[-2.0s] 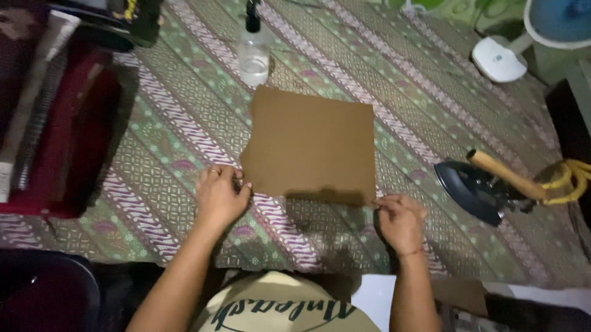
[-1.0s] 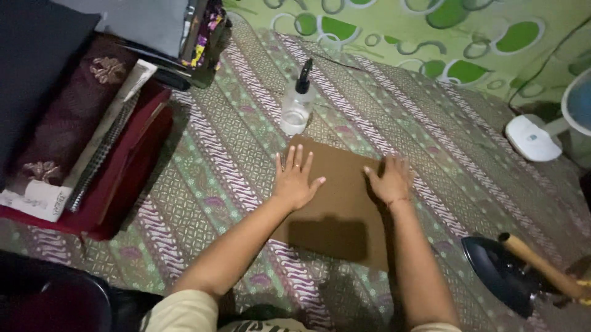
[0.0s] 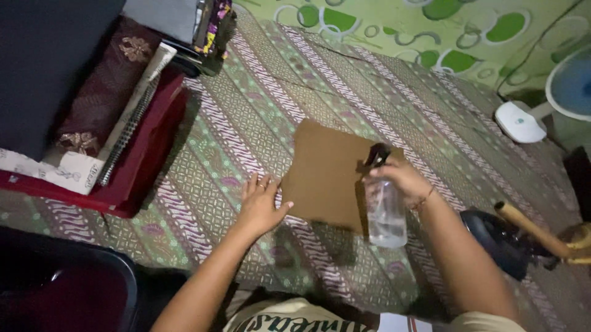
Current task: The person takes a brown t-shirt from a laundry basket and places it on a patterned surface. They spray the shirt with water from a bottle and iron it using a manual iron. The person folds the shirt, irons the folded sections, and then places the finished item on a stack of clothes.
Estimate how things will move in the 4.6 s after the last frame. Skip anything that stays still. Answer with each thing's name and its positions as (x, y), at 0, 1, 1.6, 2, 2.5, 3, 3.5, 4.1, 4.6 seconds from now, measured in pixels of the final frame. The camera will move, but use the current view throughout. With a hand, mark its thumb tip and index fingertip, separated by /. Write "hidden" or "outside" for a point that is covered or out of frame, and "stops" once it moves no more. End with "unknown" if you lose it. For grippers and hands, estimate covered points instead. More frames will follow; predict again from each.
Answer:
clear spray bottle with black nozzle: (385, 205) (421, 228) (366, 252) (404, 275) (396, 221) (365, 183) (379, 127) (389, 103) (389, 103)
left hand: (290, 206)/(277, 183) (289, 219)/(282, 191) (283, 215)/(283, 193) (284, 214)/(283, 189) (289, 214)/(284, 189) (288, 214)/(284, 188) (296, 212)/(287, 193) (294, 207)/(280, 206) (294, 205)/(278, 204)
right hand: (373, 174)/(372, 167) (418, 195)/(418, 196) (340, 222)/(344, 213) (384, 241)/(387, 230) (383, 189)/(385, 186) (348, 159)/(346, 154) (377, 103)/(386, 95) (458, 153)/(479, 133) (506, 218)/(520, 221)

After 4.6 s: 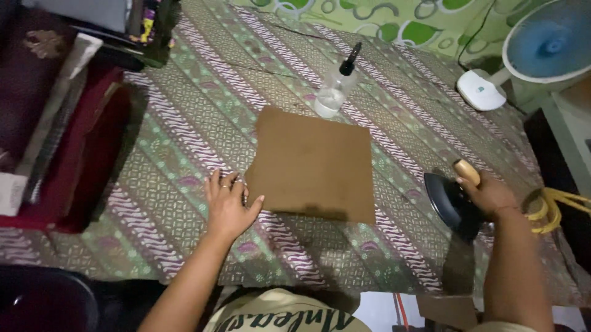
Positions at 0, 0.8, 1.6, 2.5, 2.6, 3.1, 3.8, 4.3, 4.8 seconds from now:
black iron with wooden handle: (457, 203) (293, 138) (366, 150) (284, 178) (282, 178) (384, 186) (286, 198) (317, 204) (366, 186)
left hand: (260, 198)/(243, 199) (266, 201)/(254, 206) (265, 201)/(252, 208) (243, 195)/(232, 201) (245, 193)/(232, 203) (262, 196)/(253, 200) (213, 186)/(208, 190) (203, 184)/(198, 186) (263, 210)/(257, 200)
right hand: (461, 182)/(474, 183) (291, 113)/(307, 109) (371, 127)/(381, 124) (278, 155)/(280, 148) (276, 156)/(280, 149) (392, 169)/(398, 162) (285, 179)/(283, 169) (318, 191)/(315, 176) (373, 167)/(381, 160)

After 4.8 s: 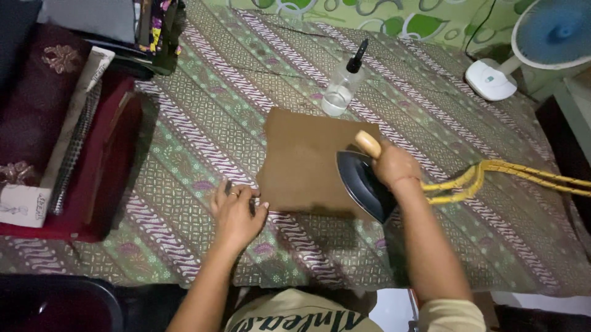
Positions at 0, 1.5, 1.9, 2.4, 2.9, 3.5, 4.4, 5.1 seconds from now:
folded brown t-shirt: (320, 166) (320, 166) (320, 166) (299, 145) (292, 137) (252, 83) (270, 166) (270, 166)
clear spray bottle with black nozzle: (344, 85) (344, 85) (344, 85) (344, 85) (344, 85) (344, 85) (344, 85) (330, 94)
black iron with wooden handle: (368, 181) (428, 149) (433, 151) stops
left hand: (264, 209)/(257, 199) (271, 200)/(264, 190) (361, 170)/(354, 161) (353, 111)/(346, 109) (221, 54)/(223, 61) (182, 95)/(187, 104) (259, 167)/(239, 141) (230, 183)/(214, 161)
right hand: (375, 161)/(383, 154) (436, 130)/(453, 112) (373, 205)/(380, 206) (336, 206)/(341, 208) (343, 121)/(348, 115) (331, 117)/(326, 110) (314, 177)/(322, 152) (326, 81)/(356, 57)

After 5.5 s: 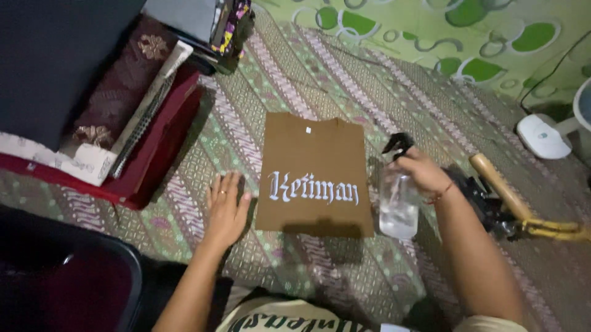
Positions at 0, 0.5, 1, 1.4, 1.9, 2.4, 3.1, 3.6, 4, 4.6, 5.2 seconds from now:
clear spray bottle with black nozzle: (398, 196) (360, 213) (328, 185) (325, 199) (362, 267) (366, 232) (350, 170) (326, 170) (363, 179) (385, 238) (395, 263)
left hand: (248, 195)/(238, 174) (249, 212)/(237, 193) (254, 220)/(242, 198) (252, 218)/(242, 198) (245, 212)/(241, 196) (262, 210)/(255, 194) (265, 213)/(258, 197) (263, 214)/(257, 200) (260, 214)/(256, 200) stops
right hand: (388, 166)/(386, 161) (352, 184)/(355, 182) (318, 160)/(317, 158) (300, 181)/(304, 179) (332, 248)/(334, 243) (351, 204)/(353, 197) (344, 141)/(347, 139) (314, 141)/(311, 143) (355, 152)/(356, 153) (368, 208)/(370, 204) (366, 236)/(364, 233)

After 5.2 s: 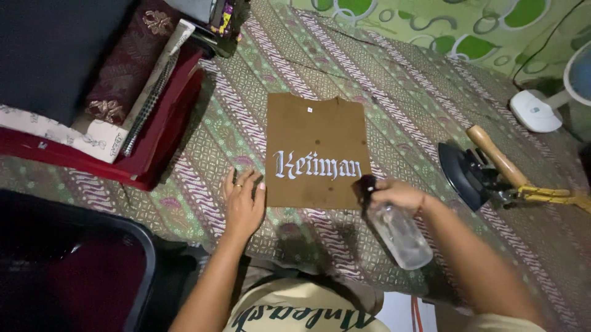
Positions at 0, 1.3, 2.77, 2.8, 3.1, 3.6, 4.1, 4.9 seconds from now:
clear spray bottle with black nozzle: (397, 231) (324, 140) (348, 148) (349, 145) (336, 79) (313, 48) (317, 55) (317, 55)
left hand: (262, 185)/(260, 177) (269, 188)/(262, 177) (268, 187)/(262, 177) (267, 187)/(262, 178) (267, 190)/(262, 178) (270, 188)/(263, 175) (275, 193)/(267, 177) (273, 192)/(263, 178)
right hand: (368, 205)/(366, 203) (307, 123)/(307, 119) (349, 169)/(351, 131) (350, 167)/(352, 130) (333, 107)/(358, 52) (304, 77)/(345, 45) (360, 157)/(369, 144) (479, 157)/(491, 154)

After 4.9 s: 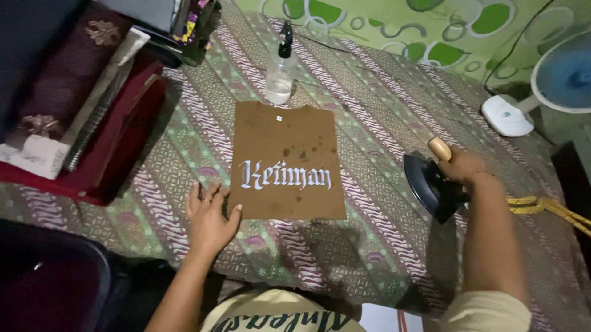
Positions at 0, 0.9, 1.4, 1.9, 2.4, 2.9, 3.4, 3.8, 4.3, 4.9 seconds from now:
black iron with wooden handle: (436, 184) (330, 154) (319, 124) (326, 171) (298, 163) (267, 142) (261, 136) (272, 198) (302, 213) (340, 157)
left hand: (240, 209)/(229, 195) (236, 208)/(231, 199) (231, 209)/(225, 199) (236, 215)/(227, 208) (224, 221)/(218, 218) (237, 217)/(231, 214) (231, 217)/(232, 217) (188, 205)/(185, 203) (178, 205)/(175, 203) (221, 205)/(218, 193)
right hand: (438, 163)/(449, 160) (340, 127)/(346, 121) (320, 84)/(335, 95) (333, 145)/(337, 139) (299, 140)/(306, 129) (269, 108)/(270, 106) (261, 113)/(262, 100) (270, 183)/(265, 171) (308, 193)/(304, 181) (352, 133)/(354, 127)

